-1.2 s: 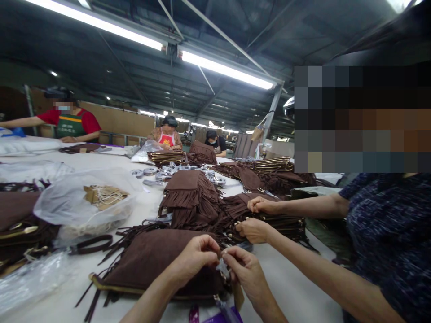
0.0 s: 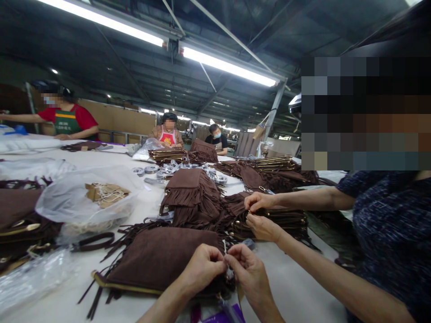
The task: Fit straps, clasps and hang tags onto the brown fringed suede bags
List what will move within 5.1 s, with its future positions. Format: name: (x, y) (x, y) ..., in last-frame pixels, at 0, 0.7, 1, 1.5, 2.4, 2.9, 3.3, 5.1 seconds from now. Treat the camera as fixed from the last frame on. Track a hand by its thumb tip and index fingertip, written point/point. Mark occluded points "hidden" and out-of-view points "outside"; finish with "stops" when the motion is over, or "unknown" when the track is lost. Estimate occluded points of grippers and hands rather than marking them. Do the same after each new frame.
brown fringed suede bag: (162, 259) (162, 259) (162, 259) (162, 259) (162, 259) (162, 259) (176, 268) hidden
kraft paper hang tag with string: (240, 294) (237, 293) (237, 288) hidden hidden (277, 278) (271, 296) hidden
left hand: (227, 266)/(224, 273) (214, 260)/(213, 255) (214, 259)/(214, 255) (238, 292)/(246, 274) unknown
right hand: (223, 254)/(227, 261) (241, 303)/(228, 282) (245, 304)/(227, 303) (232, 271)/(224, 268) (243, 246)/(239, 236) (265, 286)/(267, 294) (272, 304)/(270, 283) unknown

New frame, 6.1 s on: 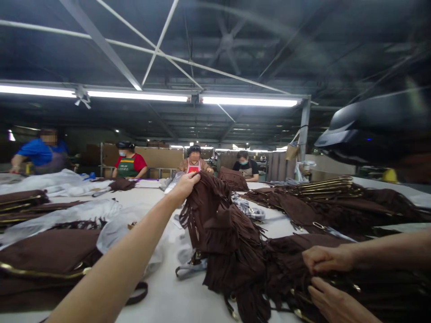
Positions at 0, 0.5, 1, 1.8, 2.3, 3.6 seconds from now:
brown fringed suede bag: (207, 205) (240, 263) outside (200, 322) outside outside
left hand: (203, 176)/(205, 179) (195, 214)/(199, 218) outside/(194, 322) outside outside unknown

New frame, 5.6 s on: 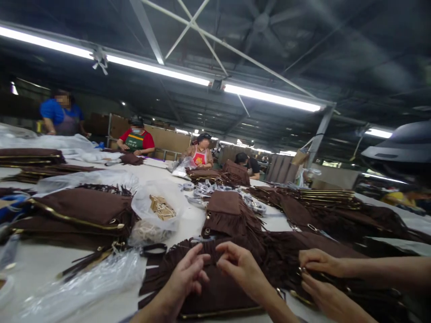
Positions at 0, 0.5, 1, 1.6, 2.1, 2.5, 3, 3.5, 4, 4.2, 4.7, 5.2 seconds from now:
brown fringed suede bag: (212, 285) (235, 262) hidden hidden (206, 280) (206, 280) (206, 280) (206, 280) (206, 280) (206, 280) (227, 278) (226, 273)
coiled plastic-wrapped strap with gold clasp: hidden hidden hidden (263, 209) (253, 251) (228, 275) (222, 285) (249, 287) outside outside outside outside
right hand: (221, 264)/(215, 255) (293, 290)/(289, 285) (264, 209)/(263, 211) (260, 210)/(262, 210) (255, 248)/(248, 257) (231, 304)/(228, 313) (238, 264)/(241, 284) (248, 273)/(254, 301) (302, 277)/(281, 263) (316, 265)/(300, 266) (271, 312)/outside (260, 280)/(254, 291)

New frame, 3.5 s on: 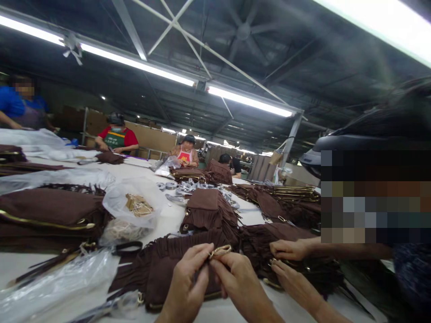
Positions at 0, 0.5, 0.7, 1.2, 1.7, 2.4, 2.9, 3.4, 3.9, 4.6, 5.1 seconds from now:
brown fringed suede bag: (176, 271) (176, 271) (176, 271) (196, 266) (194, 261) (203, 261) (198, 264) (193, 262) stops
coiled plastic-wrapped strap with gold clasp: (210, 269) (225, 302) outside outside outside outside outside (239, 311) (237, 306) (237, 310) (231, 305)
left hand: (203, 264)/(215, 249) (244, 244)/(246, 259) (269, 221)/(272, 235) (191, 269)/(190, 275) (204, 281)/(213, 283) (200, 270)/(212, 268) (171, 249)/(175, 249) (168, 258)/(172, 250) (169, 261)/(172, 253) (168, 263)/(172, 253) (167, 267)/(177, 261)
right hand: (211, 257)/(213, 280) (248, 253)/(236, 245) (257, 241)/(248, 244) (230, 289)/(227, 304) (226, 265)/(220, 275) (234, 262)/(231, 272) (221, 270)/(216, 276) (178, 267)/(173, 267) (180, 262)/(174, 271) (183, 273)/(179, 274) (177, 274)/(175, 278)

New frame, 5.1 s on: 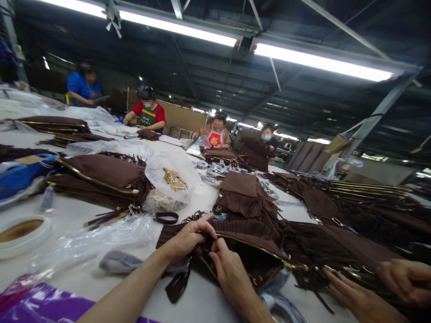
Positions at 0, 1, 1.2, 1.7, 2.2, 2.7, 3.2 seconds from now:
brown fringed suede bag: (232, 249) (230, 248) (231, 249) (225, 249) (228, 244) (225, 245) (228, 243)
coiled plastic-wrapped strap with gold clasp: (279, 307) (287, 313) (289, 310) (284, 310) (251, 296) (250, 303) (254, 295)
left hand: (203, 244)/(214, 241) (207, 248)/(210, 255) (214, 242)/(217, 251) (232, 272)/(232, 270) (231, 259)/(227, 264) (225, 251)/(223, 255) (229, 245)/(227, 246)
right hand: (214, 252)/(212, 255) (217, 251)/(216, 256) (235, 237)/(229, 241) (236, 238)/(229, 235) (237, 243)/(228, 232) (238, 241)/(229, 242) (234, 246)/(224, 249)

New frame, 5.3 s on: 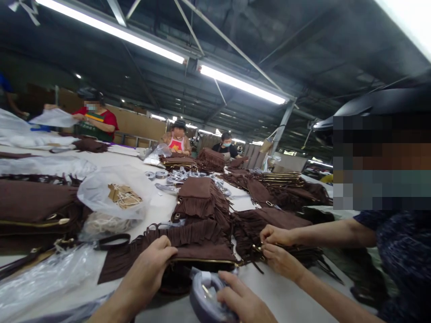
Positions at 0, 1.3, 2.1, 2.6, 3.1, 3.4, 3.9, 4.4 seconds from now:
brown fringed suede bag: (182, 254) (175, 276) (185, 276) (177, 269) (140, 235) stops
kraft paper hang tag with string: hidden hidden hidden hidden hidden hidden (123, 193) (150, 190)
left hand: (168, 256)/(179, 263) (225, 291)/(219, 277) (192, 306)/(195, 294) (141, 302)/(142, 304) (122, 256)/(133, 241) (100, 239)/(122, 221) (96, 245)/(115, 235) (141, 227)/(143, 203)
right hand: (217, 322)/(212, 305) (232, 270)/(220, 255) (239, 275)/(227, 255) unknown

